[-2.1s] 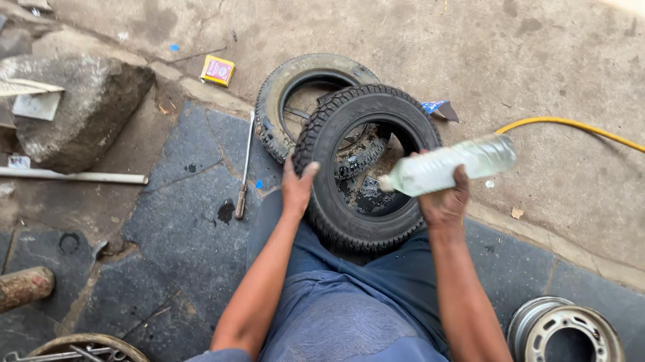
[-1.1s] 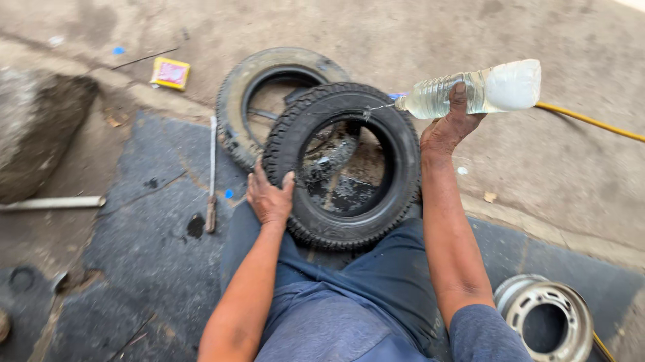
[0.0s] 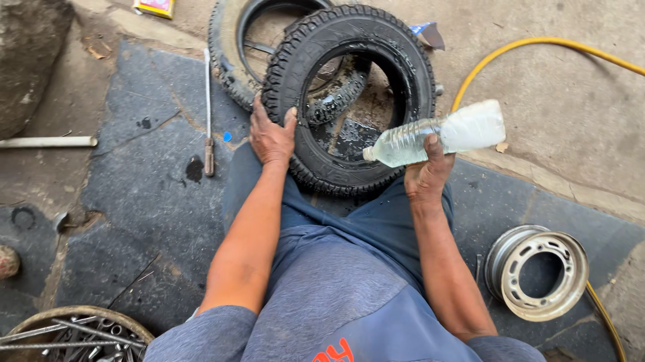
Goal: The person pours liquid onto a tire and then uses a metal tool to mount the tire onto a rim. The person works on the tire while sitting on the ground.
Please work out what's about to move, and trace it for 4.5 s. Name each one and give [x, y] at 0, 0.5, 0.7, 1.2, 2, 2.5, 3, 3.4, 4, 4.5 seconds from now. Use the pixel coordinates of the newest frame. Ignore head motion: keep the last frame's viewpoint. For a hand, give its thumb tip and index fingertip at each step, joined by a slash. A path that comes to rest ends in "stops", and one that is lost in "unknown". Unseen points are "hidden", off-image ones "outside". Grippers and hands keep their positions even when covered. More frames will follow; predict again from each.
clear plastic bottle: [436, 136] [403, 101] [397, 50] outside [443, 154] [547, 172] [457, 308] [440, 320] hidden hidden
right hand: [431, 137]/[442, 122] [389, 111]/[413, 87] [378, 62]/[410, 35] outside [418, 154]/[447, 145] [552, 160]/[548, 155] [436, 303]/[449, 298] [422, 305]/[433, 300] [427, 298]/[437, 282] [450, 237]/[463, 221]

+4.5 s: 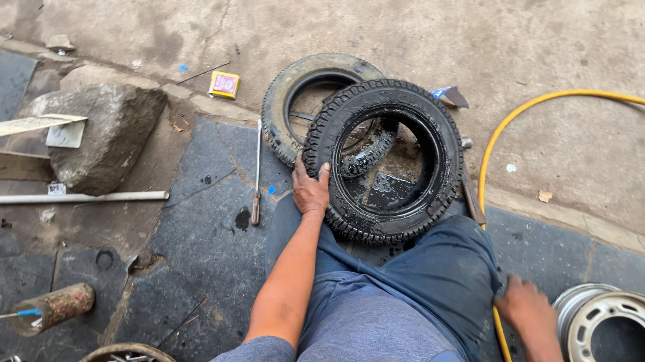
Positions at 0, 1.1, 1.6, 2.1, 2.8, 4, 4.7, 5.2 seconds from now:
black treaded tire: [383, 161] [381, 146] [396, 163] [460, 186] [451, 200] [450, 194] [629, 305] [619, 358]
left hand: [328, 165]/[296, 153] [325, 139]/[295, 133] [299, 118]/[309, 87] [346, 132]/[361, 124] [352, 152]/[355, 133] [337, 144]/[358, 137] [640, 234]/[625, 195] [593, 310]/[638, 272]
right hand: [498, 296]/[512, 280] [479, 160]/[453, 156] [547, 195]/[495, 172] outside/[599, 168] [575, 209]/[543, 194] [597, 219]/[566, 197] outside outside

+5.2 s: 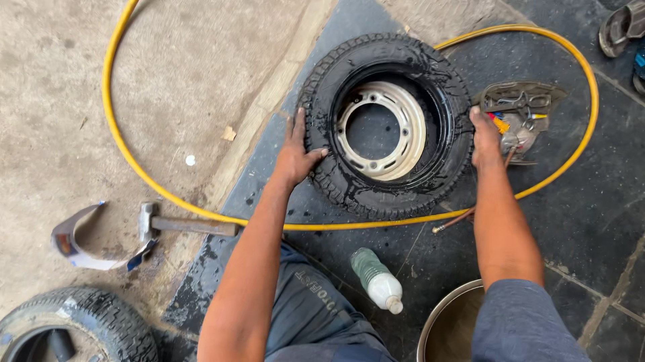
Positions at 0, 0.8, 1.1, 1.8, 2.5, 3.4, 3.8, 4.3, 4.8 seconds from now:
clear plastic bottle: [377, 280] [372, 277] [374, 271] [562, 231] [548, 237] [558, 236] stops
red-handled screwdriver: hidden [492, 215] [492, 215] [492, 215] [492, 215] [493, 218] [517, 183] [526, 164] hidden
left hand: [334, 148]/[302, 93] outside outside [142, 323]/[127, 305] [148, 329]/[136, 308] [171, 300]/[159, 284] [176, 293]/[164, 274] [223, 235]/[206, 209] [217, 239]/[201, 218]
right hand: [470, 98]/[466, 96] [382, 313]/[370, 268] [379, 291]/[379, 257] [559, 225]/[576, 227] [563, 222]/[597, 214] [467, 206]/[468, 209] [466, 183]/[468, 182] [491, 166]/[490, 167] [435, 154]/[451, 153]

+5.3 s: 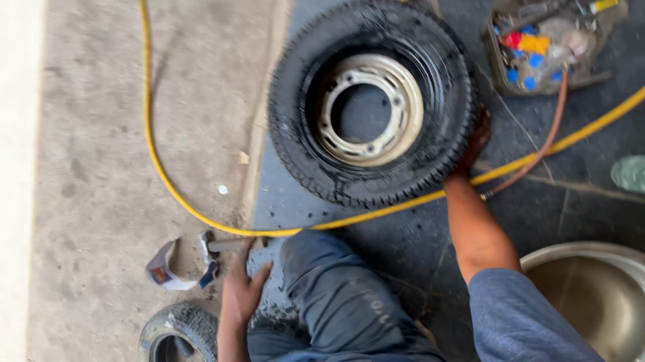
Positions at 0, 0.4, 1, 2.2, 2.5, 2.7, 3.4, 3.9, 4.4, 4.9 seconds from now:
black treaded tire: [373, 104] [373, 104] [369, 101] [371, 105] [382, 123] [375, 129] [369, 137] [367, 140] [380, 145] [384, 145]
left hand: [270, 262]/[249, 235] [314, 197]/[286, 155] [319, 80]/[259, 62] [292, 89]/[270, 95] [290, 115]/[272, 114] [291, 115]/[270, 113] [289, 109]/[266, 117] [293, 111]/[265, 117] [299, 122]/[269, 127] [303, 129]/[271, 130]
right hand: [438, 124]/[472, 103] [431, 119]/[464, 97] [490, 44]/[487, 52] [429, 83]/[480, 52] [459, 93]/[496, 71] [440, 101]/[486, 72] [432, 109]/[481, 84] [424, 103]/[477, 74] [474, 97]/[493, 107] [471, 100]/[499, 109]

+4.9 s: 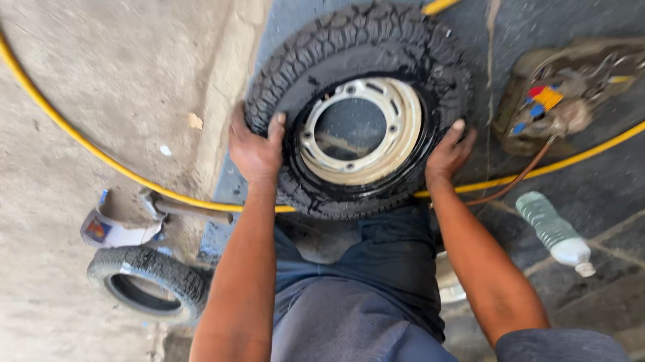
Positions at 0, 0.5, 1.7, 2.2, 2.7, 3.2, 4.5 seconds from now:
black treaded tire: [358, 111] [354, 116] [355, 122] [358, 124] [361, 121] stops
red-handled screwdriver: hidden hidden hidden hidden [484, 173] [381, 130] [372, 113]
left hand: [282, 115]/[237, 102] [282, 104]/[241, 92] [280, 104]/[234, 90] [281, 110]/[241, 97] [288, 110]/[249, 96] [290, 106]/[248, 92] [281, 108]/[242, 93]
right hand: [461, 117]/[476, 119] [460, 112]/[476, 115] [462, 116]/[467, 114] [480, 133]/[489, 124] [465, 175]/[464, 173] [380, 133]/[371, 133] [370, 107]/[364, 113]

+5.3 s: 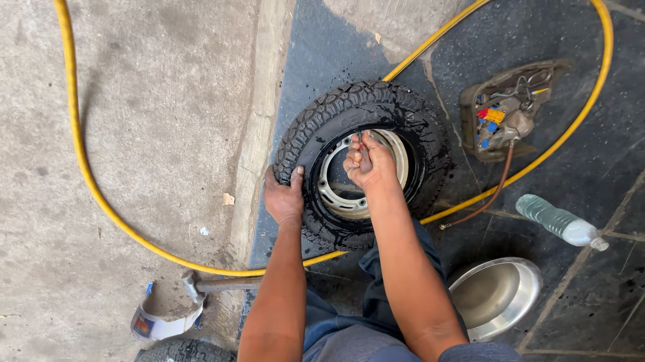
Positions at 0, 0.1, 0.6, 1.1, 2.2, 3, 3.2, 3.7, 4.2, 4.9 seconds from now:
black treaded tire: [363, 166] [363, 166] [366, 171] [371, 163] [373, 161] [371, 162] [370, 161] [372, 158] stops
red-handled screwdriver: [364, 154] [364, 152] [369, 146] [344, 144] [346, 173] [346, 171] [343, 177] [345, 172] [329, 169] [341, 175]
left hand: [303, 160]/[266, 158] [304, 159]/[265, 158] [337, 137]/[296, 108] [341, 113]/[299, 95] [330, 118]/[294, 107] [324, 129]/[289, 118] stops
right hand: [365, 124]/[354, 132] [366, 120]/[352, 129] [365, 113]/[358, 120] [359, 110]/[348, 123] [338, 174]/[340, 180] [349, 179]/[342, 174] [346, 181]/[339, 178] [347, 178]/[340, 175] [326, 167]/[323, 176] [344, 170]/[335, 172]

